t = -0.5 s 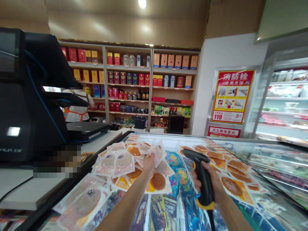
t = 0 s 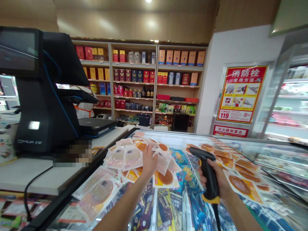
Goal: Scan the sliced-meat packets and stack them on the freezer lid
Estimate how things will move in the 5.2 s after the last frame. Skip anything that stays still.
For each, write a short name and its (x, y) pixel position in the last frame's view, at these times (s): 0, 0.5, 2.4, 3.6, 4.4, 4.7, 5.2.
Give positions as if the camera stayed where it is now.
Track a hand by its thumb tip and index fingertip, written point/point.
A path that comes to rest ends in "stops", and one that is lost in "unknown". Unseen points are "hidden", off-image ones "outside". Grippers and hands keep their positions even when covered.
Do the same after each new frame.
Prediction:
black and yellow barcode scanner: (208, 171) (166, 164) (155, 163) (147, 172) (147, 175) (150, 167) (149, 161)
sliced-meat packet: (162, 163) hidden (166, 170) stops
sliced-meat packet: hidden hidden hidden (187, 156) (181, 156) (180, 157) (180, 150)
left hand: (157, 155)/(155, 147) (167, 159)/(170, 159) (155, 164)/(158, 166) (150, 163)/(154, 169) (153, 172)/(153, 179) (156, 163)/(155, 169) (154, 158)/(154, 163)
right hand: (205, 161)/(201, 166) (164, 154)/(161, 155) unknown

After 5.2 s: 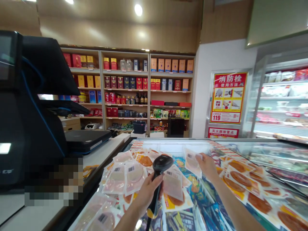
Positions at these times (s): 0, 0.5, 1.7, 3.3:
black and yellow barcode scanner: (158, 178) (164, 183) (141, 171) (162, 186)
sliced-meat packet: (193, 162) (194, 165) (178, 186) (178, 186)
sliced-meat packet: hidden hidden (233, 175) (200, 163)
left hand: (163, 175)/(163, 180) (168, 180)/(169, 186) (148, 163)/(147, 172) (166, 178)/(168, 184)
right hand: (197, 156)/(196, 158) (200, 157)/(198, 160) (231, 178)/(229, 170) (207, 164)/(204, 162)

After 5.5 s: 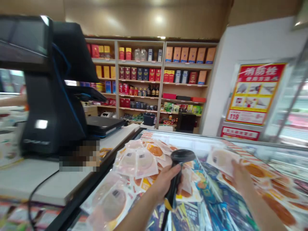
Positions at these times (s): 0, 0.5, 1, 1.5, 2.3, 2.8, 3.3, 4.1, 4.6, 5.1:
black and yellow barcode scanner: (176, 173) (180, 175) (181, 180) (182, 181) (155, 158) (167, 166) (179, 176) stops
sliced-meat packet: (223, 160) (226, 160) (230, 160) (230, 161) (187, 171) (193, 178) stops
sliced-meat packet: hidden hidden hidden (237, 177) (237, 177) (233, 175) (231, 172) (228, 166) (225, 175) (226, 163)
left hand: (181, 165)/(184, 172) (186, 171)/(185, 178) (188, 176)/(185, 182) (190, 179)/(186, 184) (163, 152)/(161, 160) (175, 161)/(172, 170) (186, 170)/(184, 180) stops
right hand: (230, 161)/(226, 160) (233, 161)/(231, 158) (238, 161)/(235, 159) (239, 160)/(233, 156) (185, 161)/(179, 154) (226, 177)/(232, 168) (223, 174)/(225, 171) (236, 163)/(234, 154) (221, 171)/(225, 165) (230, 165)/(228, 162)

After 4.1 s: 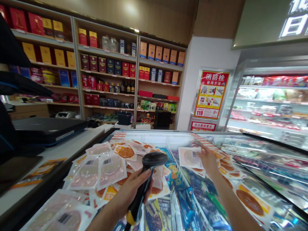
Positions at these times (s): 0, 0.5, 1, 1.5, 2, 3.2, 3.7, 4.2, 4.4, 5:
black and yellow barcode scanner: (146, 178) (146, 175) (146, 175) (148, 178) (148, 181) (136, 168) (141, 173) (144, 173) (147, 176) (155, 188)
sliced-meat packet: (191, 157) (189, 166) (189, 155) (188, 154) (188, 154) (160, 154) stops
sliced-meat packet: hidden hidden hidden hidden hidden (188, 163) (186, 162) (193, 154) (194, 154) (188, 154)
left hand: (152, 170)/(153, 177) (151, 169)/(151, 179) (151, 169)/(152, 178) (153, 173)/(152, 182) (152, 173)/(152, 181) (145, 163)/(140, 175) (149, 167)/(145, 177) (150, 168)/(148, 179) (152, 170)/(151, 178) (161, 181)/(160, 191)
right hand: (197, 153)/(197, 145) (187, 162)/(191, 156) (194, 155)/(193, 153) (192, 155)/(191, 153) (192, 154)/(192, 150) (183, 167)/(185, 161) (188, 170)/(183, 164) (195, 156)/(192, 156) (199, 153)/(194, 151) (198, 152)/(189, 149)

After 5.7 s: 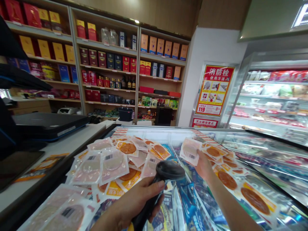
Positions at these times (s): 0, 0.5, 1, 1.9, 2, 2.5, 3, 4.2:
black and yellow barcode scanner: (159, 187) (130, 162) (135, 162) (157, 168) (160, 173) (163, 176) (162, 182) (115, 166)
sliced-meat packet: (191, 151) (174, 146) (161, 149) (161, 149) (161, 149) (161, 149) (161, 149) hidden
sliced-meat packet: hidden hidden hidden (194, 149) (190, 149) (189, 149) (188, 149) (155, 149)
left hand: (165, 181)/(163, 190) (139, 154)/(136, 166) (142, 156)/(139, 166) (159, 153)/(163, 170) (163, 159)/(167, 173) (168, 166)/(169, 176) (167, 170)/(168, 182) (124, 153)/(124, 167)
right hand: (199, 149)/(191, 145) (177, 146)/(174, 141) (182, 159)/(182, 151) (200, 146)/(195, 143) (197, 146)/(192, 143) (195, 146)/(190, 143) (196, 145)/(187, 142) (156, 152)/(153, 144)

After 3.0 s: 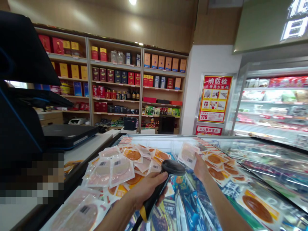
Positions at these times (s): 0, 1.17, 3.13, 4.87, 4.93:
black and yellow barcode scanner: (163, 182) (124, 169) (159, 178) (148, 176) (149, 177)
sliced-meat packet: (189, 155) (157, 156) hidden hidden hidden
left hand: (166, 172)/(168, 183) (132, 158)/(131, 170) (161, 165)/(165, 175) (150, 169)/(153, 178) (152, 168)/(154, 178)
right hand: (195, 151)/(188, 149) (158, 158)/(156, 151) (191, 157)/(189, 154) (188, 161)/(187, 158) (187, 160)/(187, 158)

